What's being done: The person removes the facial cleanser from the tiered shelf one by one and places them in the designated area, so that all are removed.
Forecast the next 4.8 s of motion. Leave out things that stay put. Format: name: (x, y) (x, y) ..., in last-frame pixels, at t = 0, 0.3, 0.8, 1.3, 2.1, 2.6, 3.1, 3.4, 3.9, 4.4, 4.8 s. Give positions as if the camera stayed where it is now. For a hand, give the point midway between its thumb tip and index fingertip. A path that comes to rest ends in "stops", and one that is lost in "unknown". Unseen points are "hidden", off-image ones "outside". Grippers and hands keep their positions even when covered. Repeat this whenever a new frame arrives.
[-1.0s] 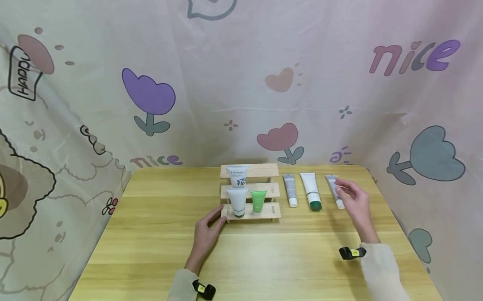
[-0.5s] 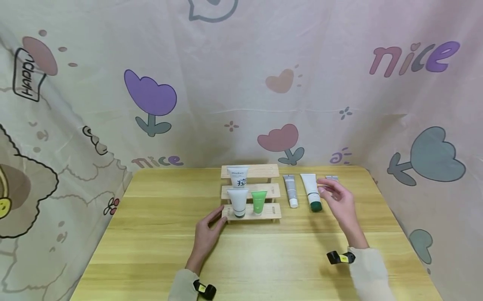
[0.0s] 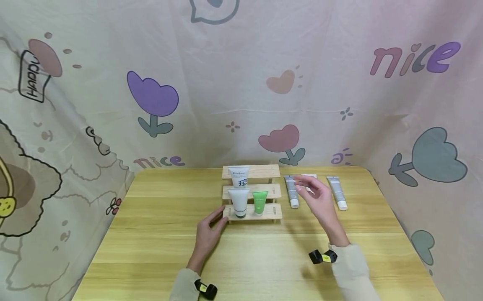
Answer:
white cleanser tube with blue band: (240, 181) (240, 181) (240, 181) (240, 181) (240, 181) (240, 179) (245, 174) (255, 169) (274, 170) (286, 182) (292, 192)
right hand: (293, 183) (277, 183) (259, 177) (249, 171) (241, 170) (240, 172) (247, 166) (258, 159) (281, 157) (293, 164) (297, 174)

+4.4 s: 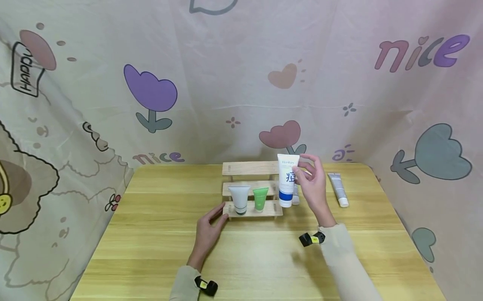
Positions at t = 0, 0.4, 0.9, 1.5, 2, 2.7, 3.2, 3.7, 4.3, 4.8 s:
white cleanser tube with blue band: (287, 180) (293, 190) (298, 199) (303, 214) (307, 227) (302, 234) (299, 234) (301, 234) (301, 235) (305, 238)
right hand: (295, 161) (299, 171) (303, 180) (306, 194) (307, 207) (302, 216) (298, 216) (299, 216) (301, 218) (305, 213)

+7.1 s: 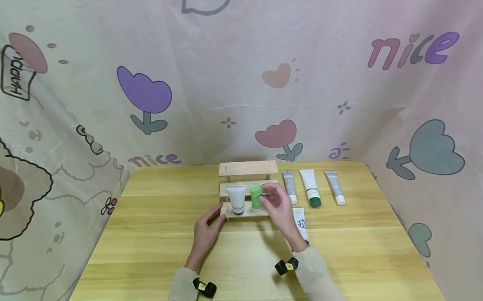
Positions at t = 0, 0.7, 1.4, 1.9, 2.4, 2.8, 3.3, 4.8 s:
green cleanser tube: (256, 197) (257, 201) (266, 205) (278, 207) (288, 209) (296, 213) (307, 219) (323, 234)
right hand: (256, 194) (258, 192) (269, 192) (281, 194) (292, 196) (301, 199) (309, 203) (324, 217)

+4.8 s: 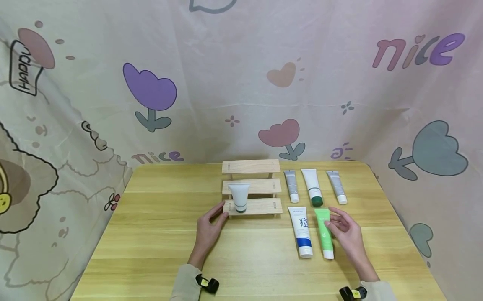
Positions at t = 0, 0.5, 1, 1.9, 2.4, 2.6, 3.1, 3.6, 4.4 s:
right hand: (326, 216) (324, 218) (323, 219) (326, 220) (328, 214) (325, 212) (309, 210) (289, 203) (260, 201)

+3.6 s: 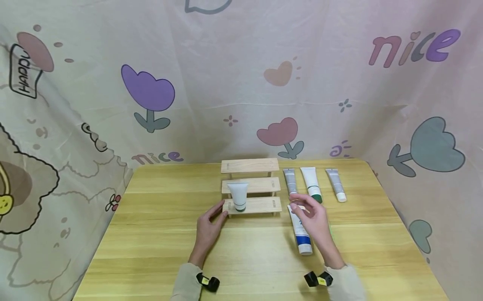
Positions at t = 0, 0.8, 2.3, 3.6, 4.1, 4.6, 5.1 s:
white cleanser tube with dark green cap: (239, 196) (239, 196) (239, 196) (250, 195) (257, 196) (267, 197) (275, 198)
right hand: (287, 202) (259, 199) (237, 197) (250, 192) (257, 193) (268, 194) (277, 195)

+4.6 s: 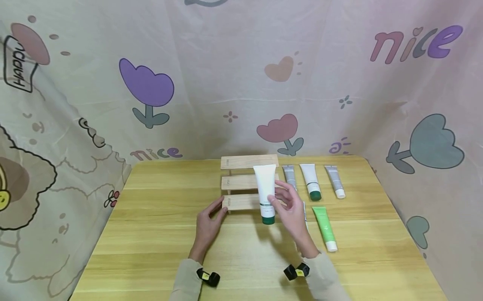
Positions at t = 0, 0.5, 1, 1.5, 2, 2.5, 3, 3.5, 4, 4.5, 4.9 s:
white cleanser tube with dark green cap: (266, 194) (274, 195) (283, 196) (297, 199) (310, 201) (319, 204) (335, 208) (343, 217) (347, 225) (349, 228) (347, 230)
right hand: (268, 191) (277, 192) (286, 193) (301, 196) (315, 199) (326, 201) (341, 207) (349, 214) (351, 220) (353, 223) (349, 223)

